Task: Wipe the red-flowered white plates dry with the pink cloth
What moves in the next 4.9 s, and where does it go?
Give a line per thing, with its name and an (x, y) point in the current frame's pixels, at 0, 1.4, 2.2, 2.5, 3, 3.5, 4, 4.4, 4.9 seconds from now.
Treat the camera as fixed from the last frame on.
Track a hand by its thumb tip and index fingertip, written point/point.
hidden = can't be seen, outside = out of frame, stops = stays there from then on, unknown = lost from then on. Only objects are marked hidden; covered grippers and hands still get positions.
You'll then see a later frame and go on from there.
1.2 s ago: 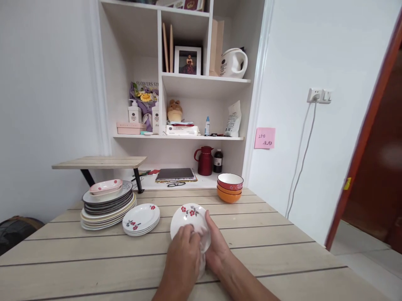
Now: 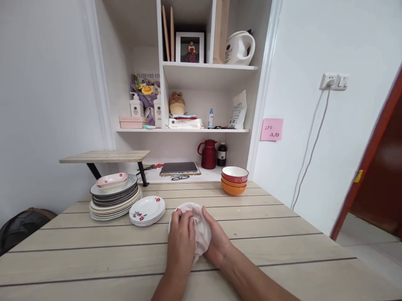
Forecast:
pink cloth: (197, 231) (191, 229) (201, 235) (194, 228) (208, 242) (192, 224) (207, 240) (188, 227) (193, 225)
red-flowered white plate: (190, 229) (200, 221) (192, 227) (193, 228) (201, 217) (194, 227) (192, 223) (195, 225) (193, 228)
left hand: (190, 221)/(194, 216) (180, 224)/(188, 213) (190, 229)/(202, 216) (183, 225)/(190, 212) (198, 233)/(208, 220) (182, 222)/(188, 210) (197, 231)/(208, 220) (178, 222)/(184, 214) (182, 220)/(188, 210)
right hand: (202, 207)/(186, 213) (212, 200)/(193, 203) (203, 205)/(189, 212) (203, 207)/(188, 212) (215, 201)/(198, 206) (205, 205)/(187, 209) (206, 204)/(192, 213) (208, 203)/(189, 207) (204, 206)/(187, 209)

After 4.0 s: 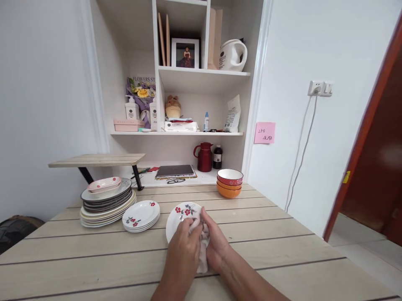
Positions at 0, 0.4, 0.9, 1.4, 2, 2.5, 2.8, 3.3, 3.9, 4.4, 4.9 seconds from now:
pink cloth: (202, 245) (182, 232) (188, 230) (202, 249) (203, 247) (184, 233) (193, 239) (186, 234) (198, 248) (181, 234) (191, 226)
red-flowered white plate: (187, 227) (190, 229) (188, 233) (186, 228) (191, 224) (196, 223) (190, 229) (182, 242) (181, 239) (189, 233) (195, 225)
left hand: (192, 236)/(203, 224) (173, 227)/(179, 219) (176, 225)/(183, 214) (194, 236)/(204, 230) (195, 240)/(205, 235) (174, 225)/(179, 221) (184, 230)/(192, 223) (177, 223)/(179, 218) (190, 230)/(195, 229) (171, 216)/(172, 213) (183, 226)/(190, 214)
right hand: (201, 208)/(187, 217) (203, 207)/(184, 211) (198, 209)/(182, 214) (201, 208)/(187, 219) (206, 206)/(192, 217) (209, 204)/(190, 206) (201, 208)/(187, 215) (191, 213)/(177, 219) (194, 212)/(181, 223) (199, 209)/(183, 214) (207, 206)/(190, 209)

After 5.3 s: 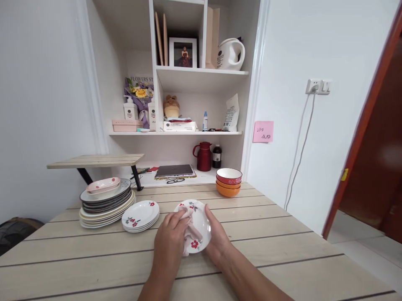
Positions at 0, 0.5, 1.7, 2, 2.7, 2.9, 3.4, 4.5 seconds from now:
pink cloth: (190, 228) (201, 237) (201, 245) (185, 231) (178, 228) (179, 228) (183, 230) (202, 246)
red-flowered white plate: (192, 227) (186, 231) (187, 228) (182, 239) (183, 238) (190, 229) (183, 239) (192, 224)
left hand: (182, 226)/(191, 219) (193, 232)/(206, 229) (195, 238)/(196, 234) (178, 222)/(175, 221) (172, 221)/(170, 217) (174, 224)/(174, 221) (175, 221)/(173, 218) (196, 235)/(197, 230)
right hand: (204, 205)/(187, 210) (199, 208)/(186, 219) (202, 207)/(186, 219) (193, 210)/(177, 218) (194, 210)/(177, 216) (202, 207)/(183, 211) (194, 211)/(178, 216) (207, 205)/(189, 215)

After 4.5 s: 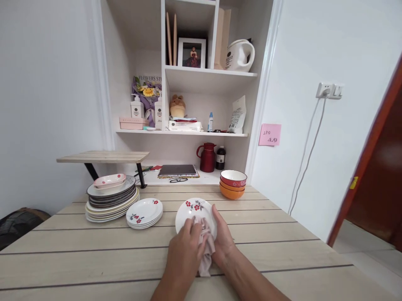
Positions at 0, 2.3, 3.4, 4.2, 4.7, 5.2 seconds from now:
pink cloth: (206, 247) (189, 237) (189, 230) stops
red-flowered white plate: (196, 223) (202, 221) (203, 197) (201, 196) (201, 195) (203, 193)
left hand: (200, 235)/(200, 230) (192, 218)/(197, 220) (191, 235)/(190, 234) (189, 238)/(188, 235) stops
right hand: (211, 206)/(193, 214) (206, 207)/(203, 208) (206, 194)/(212, 185) (205, 199)/(206, 188) (201, 196)/(200, 191) (199, 202)/(199, 199)

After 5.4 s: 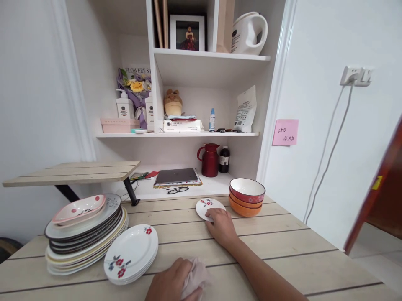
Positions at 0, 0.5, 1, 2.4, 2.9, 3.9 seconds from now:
pink cloth: (195, 277) (196, 277) (195, 276) (181, 272) (187, 273) (206, 256)
red-flowered white plate: (131, 251) (131, 251) (131, 251) (190, 229) (208, 243) (204, 262)
left hand: (193, 293)/(194, 280) (194, 293)/(194, 282) (197, 291)/(194, 271) (188, 269)/(188, 253) (191, 275)/(189, 265) (198, 268)/(211, 250)
right hand: (209, 222)/(206, 218) (207, 221)/(204, 208) (162, 230)/(164, 243) (197, 232)/(198, 221) (213, 248)/(206, 226) (215, 232)/(195, 239)

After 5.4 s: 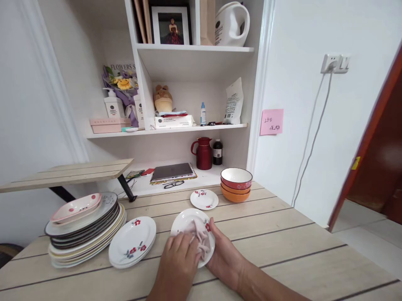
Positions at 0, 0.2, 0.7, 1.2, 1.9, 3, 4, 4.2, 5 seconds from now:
pink cloth: (199, 237) (196, 234) (201, 238) (201, 244) (198, 237) (203, 244) (186, 238) stops
red-flowered white plate: (193, 238) (189, 243) (190, 241) (192, 237) (189, 242) (189, 239) (185, 252) (183, 251) (182, 249)
left hand: (197, 250)/(200, 241) (195, 247)/(201, 235) (196, 251)/(202, 239) (197, 250)/(199, 242) (195, 246)/(198, 229) (202, 256)/(206, 243) (178, 247)/(184, 233) (180, 246)/(185, 236) (181, 244)/(182, 237)
right hand: (206, 217)/(189, 228) (204, 221)/(188, 229) (205, 219)/(186, 229) (207, 218)/(188, 227) (203, 221)/(186, 227) (204, 219)/(187, 234) (200, 227)/(181, 234) (196, 227)/(181, 234) (194, 228)/(179, 235)

